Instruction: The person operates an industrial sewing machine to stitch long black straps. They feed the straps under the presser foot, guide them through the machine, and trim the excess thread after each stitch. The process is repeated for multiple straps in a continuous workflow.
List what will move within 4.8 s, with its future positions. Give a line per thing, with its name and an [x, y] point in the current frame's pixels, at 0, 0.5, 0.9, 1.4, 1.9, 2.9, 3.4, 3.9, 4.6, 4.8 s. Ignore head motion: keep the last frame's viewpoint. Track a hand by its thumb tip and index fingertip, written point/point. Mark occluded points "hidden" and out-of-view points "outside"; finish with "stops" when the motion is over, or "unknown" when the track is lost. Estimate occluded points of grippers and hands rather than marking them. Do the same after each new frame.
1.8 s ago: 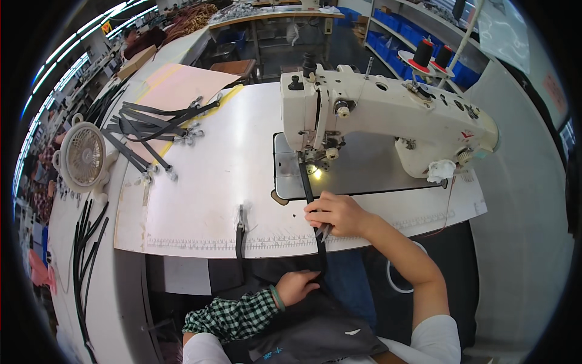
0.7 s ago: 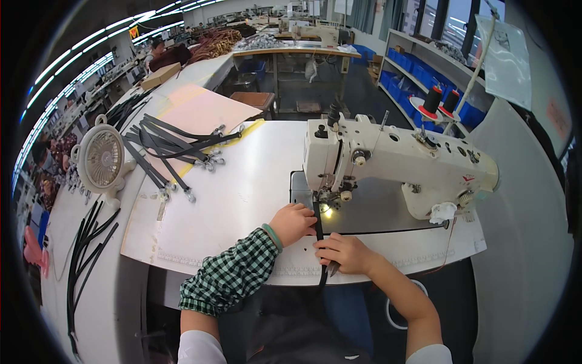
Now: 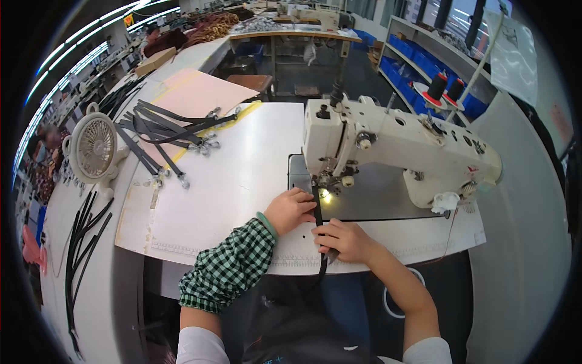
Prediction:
black strap with metal clasps: [321, 235] [319, 227] [318, 220] [318, 215] [316, 210] [315, 204] [314, 193] [313, 189] stops
thread snips on a red cord: [332, 256] [329, 257] [329, 256] [329, 257] [328, 257] [333, 248] [332, 224] [503, 172] hidden hidden
left hand: [310, 219]/[313, 203] [308, 220]/[311, 203] [309, 220]/[312, 202] [309, 220]/[312, 201] [309, 219]/[312, 200] [309, 217]/[314, 205] [303, 207]/[314, 199] [312, 204]/[315, 194] [308, 203]/[314, 194] [306, 201]/[313, 193]
right hand: [321, 248]/[321, 241] [320, 252]/[321, 245] [320, 251]/[321, 244] [324, 249]/[321, 245] [324, 249]/[322, 244] [326, 240]/[322, 234] [330, 220]/[324, 213] [507, 166]/[509, 162] [502, 175]/[501, 177] [503, 164]/[500, 171]

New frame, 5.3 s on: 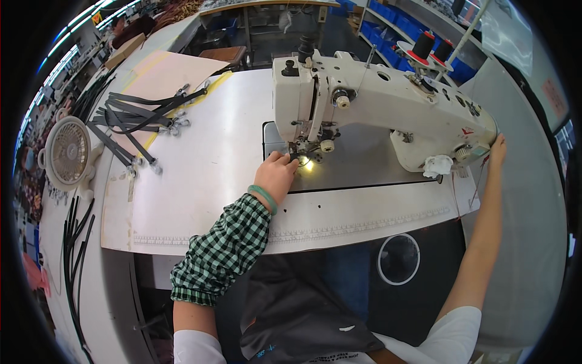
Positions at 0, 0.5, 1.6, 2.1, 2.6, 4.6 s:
black strap with metal clasps: [294, 155] [290, 155] [289, 152] [291, 153] [286, 154] [270, 100]
black strap with metal clasps: [130, 138] [130, 138] [130, 138] [130, 138] [130, 138] [113, 147]
left hand: [287, 171]/[294, 162] [288, 170]/[292, 163] [287, 168]/[290, 162] [288, 168]/[289, 164] [285, 169]/[289, 162] [158, 175]/[159, 172]
right hand: [497, 131]/[497, 135] [493, 140]/[486, 140] [493, 133]/[487, 135] [495, 133]/[490, 135] [493, 134]/[488, 136] [487, 157]/[483, 153]

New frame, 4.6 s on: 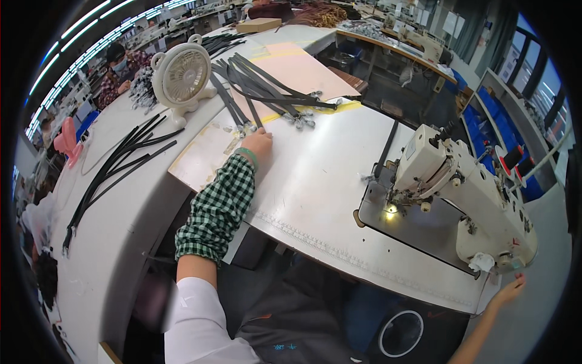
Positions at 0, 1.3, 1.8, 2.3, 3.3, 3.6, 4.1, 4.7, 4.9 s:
black strap with metal clasps: [248, 100] [349, 264] [363, 269] [353, 261] [369, 263] [371, 267] [369, 269] stops
thread snips on a red cord: hidden [323, 292] [331, 296] [415, 291] hidden hidden hidden hidden hidden
sewing machine handwheel: [529, 248] [529, 248] [529, 248] [529, 248] [535, 259] stops
left hand: [269, 148]/[269, 146] [356, 184]/[347, 178] [343, 207]/[355, 195] [372, 214]/[379, 201] [374, 215]/[386, 208] stops
right hand: [522, 280]/[522, 275] [314, 289]/[318, 274] [327, 277]/[316, 274] [421, 278]/[417, 274] [543, 243]/[543, 248] [535, 264]/[531, 265] [534, 265]/[529, 267] [526, 271]/[524, 270] [529, 275]/[527, 271]

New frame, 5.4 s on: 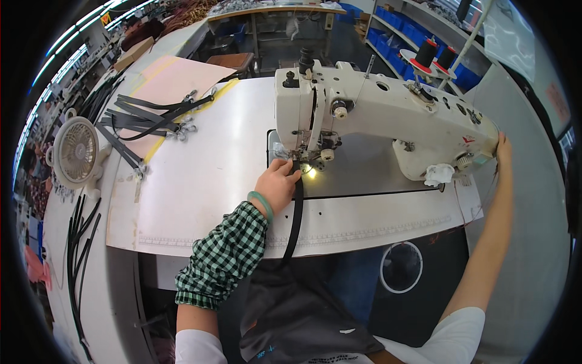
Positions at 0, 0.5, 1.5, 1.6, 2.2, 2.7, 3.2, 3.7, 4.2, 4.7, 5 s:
black strap with metal clasps: hidden hidden hidden hidden hidden hidden hidden hidden [284, 114] [263, 96] [266, 123]
black strap with metal clasps: [288, 253] [291, 255] [291, 255] [289, 254] [291, 254] [298, 254] [306, 247] [311, 246] [311, 231] [308, 242] [308, 242]
thread snips on a red cord: hidden hidden hidden hidden hidden hidden [335, 238] [324, 237] [334, 224] [338, 206] [306, 173]
left hand: [290, 183]/[302, 171] [291, 183]/[299, 170] [294, 177]/[303, 166] [290, 179]/[298, 168] [296, 177]/[304, 168] [294, 182]/[302, 174] [296, 188]/[301, 183] [291, 185]/[300, 178] [294, 122]/[285, 110] [269, 131]/[269, 119] [274, 186]/[274, 173]
right hand: [505, 134]/[504, 138] [508, 136]/[507, 136] [508, 131]/[508, 137] [501, 132]/[499, 139] [506, 130]/[506, 136] [505, 161]/[501, 160] [324, 233]/[317, 222] [310, 234]/[308, 224] [318, 227]/[311, 209] [329, 205]/[327, 194] [313, 179]/[315, 167]

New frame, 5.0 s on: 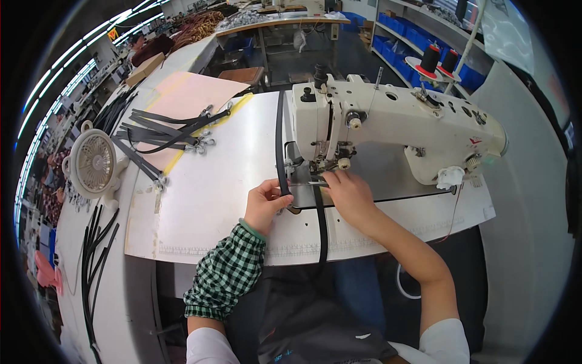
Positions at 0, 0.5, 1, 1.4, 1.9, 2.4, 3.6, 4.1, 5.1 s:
black strap with metal clasps: [279, 136] [269, 128] [273, 137] [130, 160] [89, 278] hidden hidden hidden hidden
black strap with metal clasps: [324, 250] [324, 250] [330, 245] [333, 233] [331, 233] [327, 244] [326, 232] [324, 212] [318, 194]
thread snips on a red cord: [320, 183] [320, 187] [338, 237] [341, 230] [338, 233] [332, 238] stops
left hand: [290, 197]/[289, 185] [290, 197]/[287, 180] [289, 193]/[285, 173] [145, 177]/[145, 166] [81, 303]/[85, 295] [284, 211]/[289, 205] [314, 204]/[317, 185] stops
right hand: [327, 188]/[328, 177] [320, 192]/[318, 182] [327, 231]/[323, 224] [331, 226]/[325, 220] [329, 227]/[324, 221] [325, 233]/[325, 229] stops

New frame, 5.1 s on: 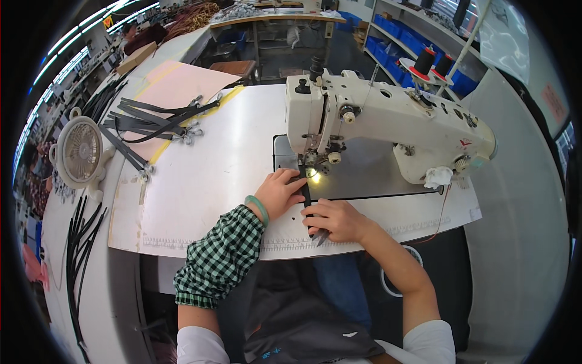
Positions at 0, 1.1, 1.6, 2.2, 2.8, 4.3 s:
black strap with metal clasps: [306, 189] [303, 172] [303, 167] [303, 150] [297, 151] [244, 121]
thread snips on a red cord: [320, 237] [342, 228] [351, 226] [509, 142] hidden hidden
sewing machine handwheel: [489, 145] [489, 145] [489, 145] [500, 148] [493, 146] [492, 146]
left hand: [301, 199]/[306, 180] [298, 190]/[302, 183] [294, 177]/[298, 173] [300, 156]/[305, 149] [294, 157]/[299, 152] [294, 168]/[292, 165]
right hand: [313, 231]/[312, 224] [333, 224]/[331, 217] [346, 220]/[340, 213] [504, 137]/[507, 140] [496, 144]/[492, 150] [495, 151]/[491, 153]

